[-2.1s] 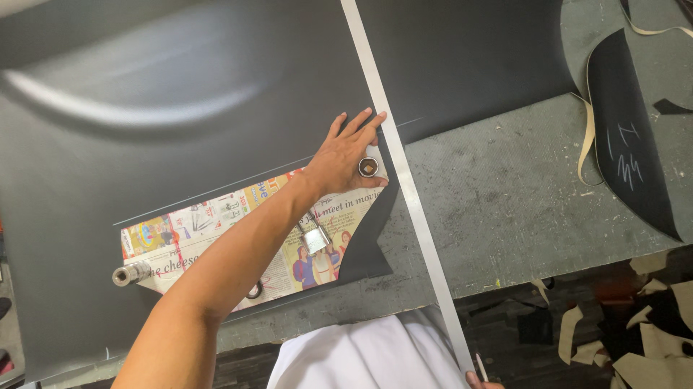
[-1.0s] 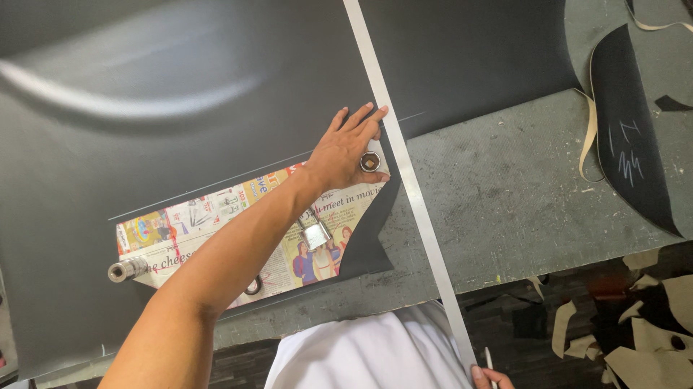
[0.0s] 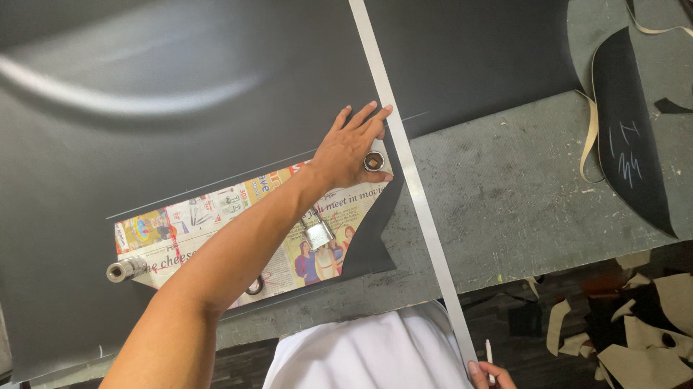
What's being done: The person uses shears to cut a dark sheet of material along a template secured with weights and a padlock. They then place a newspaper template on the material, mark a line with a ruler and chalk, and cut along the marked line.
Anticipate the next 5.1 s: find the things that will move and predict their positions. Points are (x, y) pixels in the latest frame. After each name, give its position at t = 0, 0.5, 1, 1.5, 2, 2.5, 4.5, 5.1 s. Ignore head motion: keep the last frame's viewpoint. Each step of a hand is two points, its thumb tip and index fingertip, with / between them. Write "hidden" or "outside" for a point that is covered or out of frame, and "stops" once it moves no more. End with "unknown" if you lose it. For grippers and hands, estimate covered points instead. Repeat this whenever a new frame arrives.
long metal ruler: (414, 186) (414, 184) (409, 177) (385, 129) (400, 170) (508, 158) (383, 243) (383, 243)
white chalk stick: (489, 356) (498, 354) (412, 190) (436, 223) (459, 254) (563, 239) hidden hidden
shears with red and black handles: hidden hidden hidden hidden hidden outside hidden (285, 373)
left hand: (391, 185)/(388, 120) (391, 185)/(388, 125) (390, 184)/(386, 120) (386, 182)/(380, 128) (388, 183)/(383, 122) (394, 189)/(377, 111) (305, 290)/(333, 237) (286, 296)/(315, 242)
right hand: (469, 353)/(479, 355) (480, 352)/(485, 348) (422, 213)/(420, 189) (393, 155)/(388, 134) (455, 277)/(450, 256) (531, 261)/(547, 244) (505, 324)/(500, 307) outside

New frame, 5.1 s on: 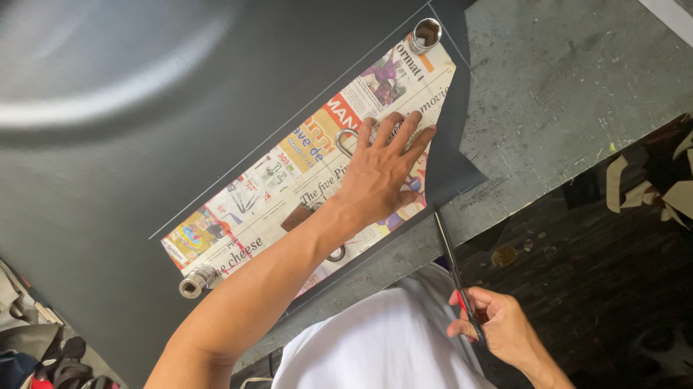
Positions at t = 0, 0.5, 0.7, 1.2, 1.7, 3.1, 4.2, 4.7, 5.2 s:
shears with red and black handles: (456, 276) (452, 272) (449, 271) (446, 267) (439, 262) (418, 229) (419, 207) (420, 195) (414, 188)
left hand: (416, 203)/(433, 129) (411, 202)/(428, 129) (410, 201)/(429, 129) (408, 200)/(429, 128) (407, 198)/(428, 126) (406, 199)/(423, 124) (407, 176)/(422, 128) (406, 126)/(436, 85) (408, 129)/(433, 80)
right hand: (453, 323)/(454, 308) (449, 321)/(449, 303) (439, 325)/(444, 304) (435, 320)/(439, 301) (419, 312)/(427, 296) (392, 273)/(399, 259) (386, 241)/(393, 239) (390, 230)/(395, 230) (389, 222)/(394, 221)

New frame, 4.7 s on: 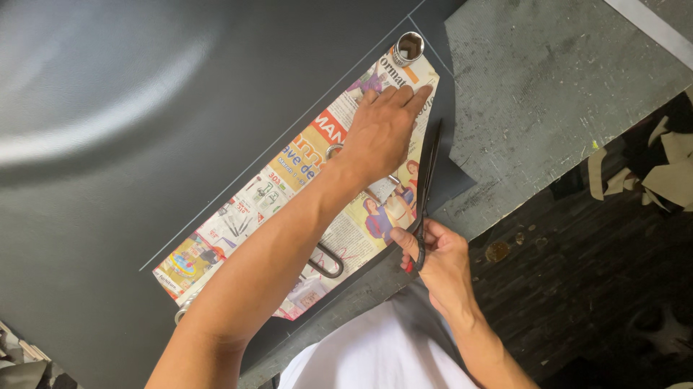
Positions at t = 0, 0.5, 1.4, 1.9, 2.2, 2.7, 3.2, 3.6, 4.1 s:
shears with red and black handles: (424, 197) (421, 189) (428, 174) (432, 160) (442, 147) (531, 120) (533, 112) (533, 107) (527, 78)
left hand: (402, 130)/(428, 88) (404, 133)/(425, 84) (408, 133)/(426, 82) (414, 130)/(433, 79) (423, 123)/(438, 75) (456, 65)/(429, 20) (457, 57)/(439, 32) (456, 53)/(440, 24) (455, 57)/(442, 17)
right hand: (394, 235)/(399, 234) (393, 226)/(397, 225) (401, 208)/(407, 207) (406, 192)/(411, 192) (418, 185)/(419, 188) (541, 175)/(536, 164) (538, 170)/(538, 154) (537, 164)/(537, 152) (532, 138)/(533, 127)

